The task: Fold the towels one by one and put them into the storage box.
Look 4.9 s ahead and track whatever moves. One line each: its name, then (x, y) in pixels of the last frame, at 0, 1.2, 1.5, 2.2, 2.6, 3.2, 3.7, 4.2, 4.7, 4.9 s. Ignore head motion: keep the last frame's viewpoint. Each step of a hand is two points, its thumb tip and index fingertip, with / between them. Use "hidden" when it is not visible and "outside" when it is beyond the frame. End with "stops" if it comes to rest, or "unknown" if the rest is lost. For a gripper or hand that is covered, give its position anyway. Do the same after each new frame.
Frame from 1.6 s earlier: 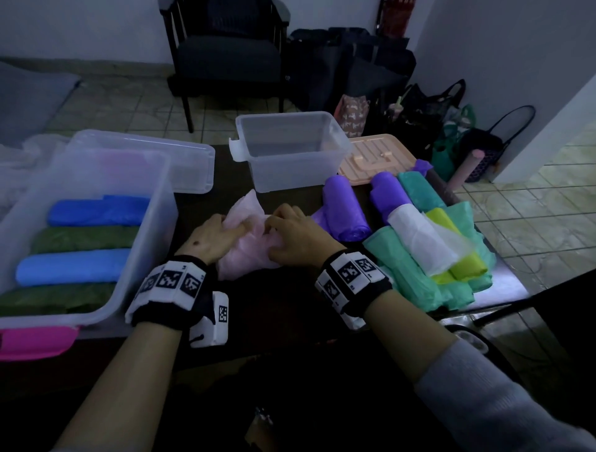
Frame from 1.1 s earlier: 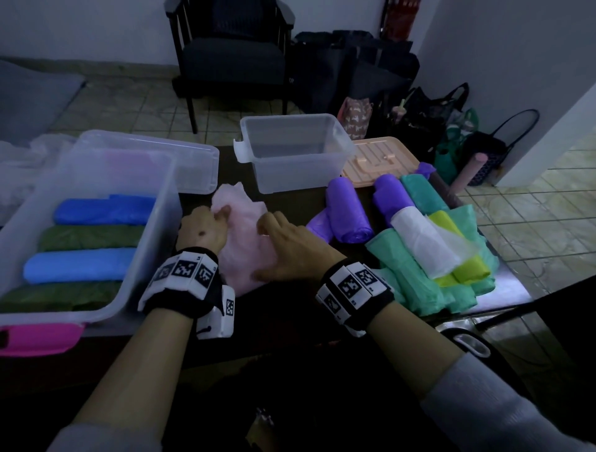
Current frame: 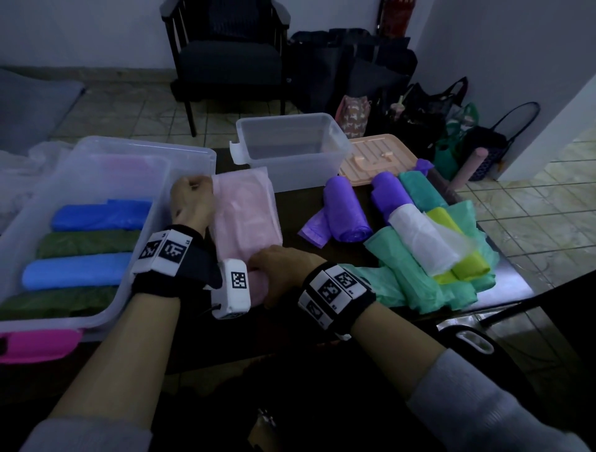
pink rolled towel: (246, 233) (245, 256) (244, 259) (243, 255) (241, 245) (250, 257) (248, 249) (253, 257) (250, 259) (258, 260)
left hand: (206, 175)/(207, 178) (258, 254)/(253, 221) (260, 256)/(256, 223) (249, 240)/(250, 233) (249, 292)/(243, 260) (251, 289)/(249, 268) (244, 280)/(249, 257) (251, 296)/(245, 257) (248, 262)/(244, 253) (251, 270)/(253, 252)
right hand: (267, 306)/(250, 272) (264, 305)/(243, 268) (261, 311)/(244, 281) (251, 291)/(252, 268) (247, 261)/(254, 259) (269, 297)/(253, 268) (262, 269)/(251, 250) (263, 281)/(249, 260) (260, 261)/(250, 247) (259, 282)/(252, 249)

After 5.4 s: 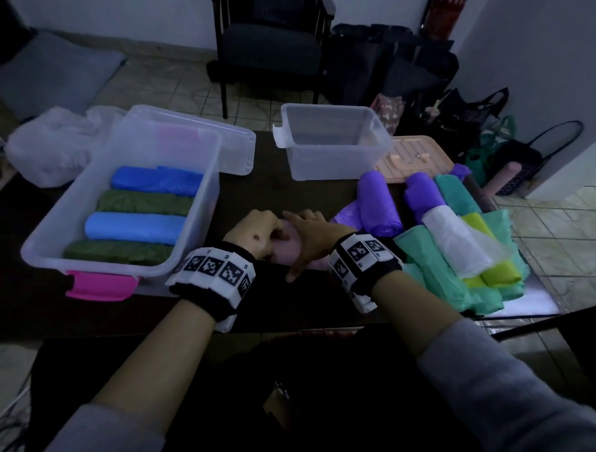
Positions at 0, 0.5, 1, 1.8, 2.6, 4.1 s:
pink rolled towel: (287, 248) (284, 248) (220, 132) (136, 139) (175, 158) (175, 158)
white rolled towel: (460, 241) (460, 241) (460, 241) (460, 241) (460, 241) (446, 213)
left hand: (275, 248)/(289, 231) (276, 250)/(289, 231) (146, 94)/(154, 92) (112, 149)/(122, 134) (212, 111)/(197, 89) (321, 274)/(308, 246)
right hand: (291, 279)/(283, 211) (278, 264)/(287, 235) (217, 157)/(231, 137) (147, 155)/(154, 137) (310, 156)/(311, 138) (433, 224)/(461, 211)

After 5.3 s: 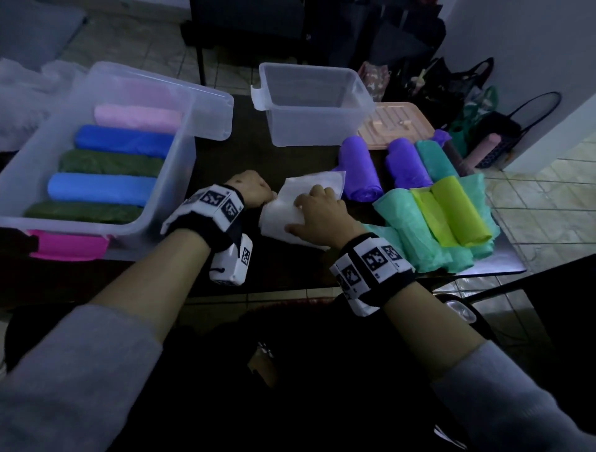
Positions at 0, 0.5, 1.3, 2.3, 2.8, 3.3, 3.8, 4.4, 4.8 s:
white rolled towel: (298, 207) (302, 199) (277, 208) (277, 203) (276, 197) (275, 192) (277, 205) (280, 199) (278, 211)
left hand: (277, 195)/(273, 199) (296, 188)/(289, 189) (283, 209)/(284, 186) (278, 197)/(276, 186) (273, 211)/(278, 206) (275, 201)/(274, 195) (281, 227)/(273, 221) (268, 229)/(272, 199) (270, 233)/(272, 214)
right hand: (286, 226)/(297, 199) (282, 244)/(285, 211) (274, 263)/(266, 230) (277, 239)/(279, 216) (274, 218)/(280, 201) (286, 228)/(281, 204) (289, 236)/(286, 205) (283, 211)/(283, 191) (284, 242)/(278, 205)

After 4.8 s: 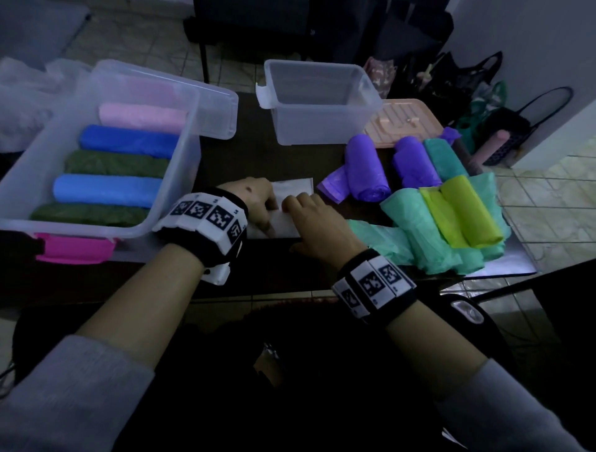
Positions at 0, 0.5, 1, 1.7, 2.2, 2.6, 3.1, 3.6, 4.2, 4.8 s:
white rolled towel: (284, 212) (281, 222) (278, 220) (262, 186) (31, 144) (44, 188) (43, 192) (45, 194) (106, 192) (106, 192)
yellow-green rolled towel: (464, 212) (464, 212) (464, 212) (464, 212) (464, 212) (464, 212) (464, 212) (464, 212) (464, 212) (440, 203)
left hand: (276, 235)/(278, 215) (271, 234)/(278, 207) (269, 226)/(277, 208) (250, 145)/(251, 119) outside/(13, 186) (5, 165)/(24, 187) (10, 151)/(26, 187) (32, 156)/(32, 187) (70, 111)/(43, 86) (311, 217)/(284, 188)
right hand: (290, 244)/(283, 206) (288, 233)/(278, 215) (277, 248)/(278, 199) (258, 199)/(275, 184) (62, 168)/(104, 149) (62, 194)/(80, 151) (63, 175)/(56, 139) (66, 182)/(67, 160) (145, 132)/(144, 108) (458, 205)/(479, 187)

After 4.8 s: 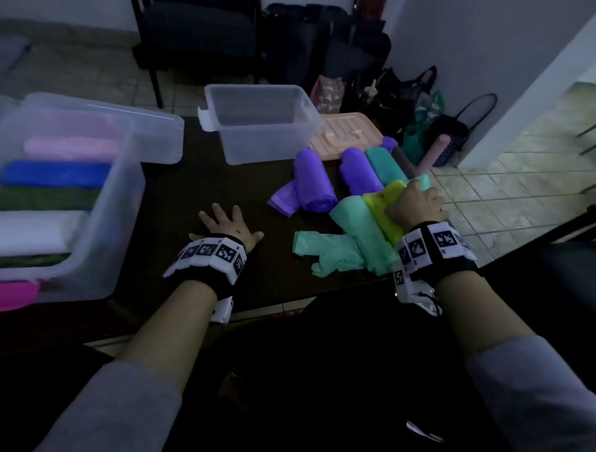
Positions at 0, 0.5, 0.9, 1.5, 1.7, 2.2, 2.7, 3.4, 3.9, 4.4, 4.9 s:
yellow-green rolled towel: (389, 207) (389, 205) (307, 161) (274, 216) (270, 214) (255, 206) (235, 221) (236, 223) (236, 214) (235, 232) (238, 229)
left hand: (262, 233)/(234, 207) (268, 237)/(235, 210) (266, 238)/(236, 210) (262, 244)/(234, 209) (257, 227)/(232, 215) (226, 199)/(230, 206) (245, 216)/(249, 201) (235, 217)/(239, 212) (232, 251)/(236, 221) (226, 262)/(236, 231) (228, 246)/(234, 228)
right hand: (397, 208)/(414, 190) (399, 204)/(414, 193) (300, 145)/(307, 151) (287, 210)/(311, 195) (286, 210)/(302, 186) (276, 221)/(261, 208) (247, 261)/(238, 229) (241, 265)/(238, 230) (239, 233)/(239, 215) (246, 256)/(239, 236) (242, 238)/(238, 217)

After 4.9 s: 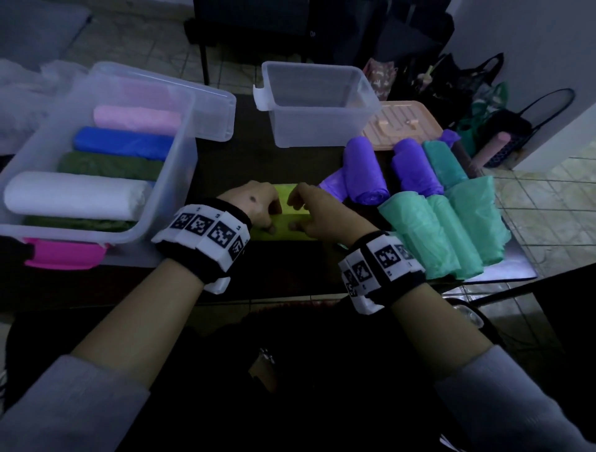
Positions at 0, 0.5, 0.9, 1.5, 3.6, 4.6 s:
yellow-green rolled towel: (287, 214) (283, 212) (279, 229) (281, 231) (123, 171) (123, 171)
left hand: (275, 230)/(281, 212) (279, 207)/(282, 200) (267, 241)/(278, 215) (270, 234)/(280, 215) (82, 123)/(57, 110) (337, 238)/(327, 199)
right hand: (290, 224)/(286, 201) (285, 233)/(282, 201) (277, 253)/(284, 216) (272, 251)/(282, 221) (98, 123)/(99, 102) (457, 169)/(465, 154)

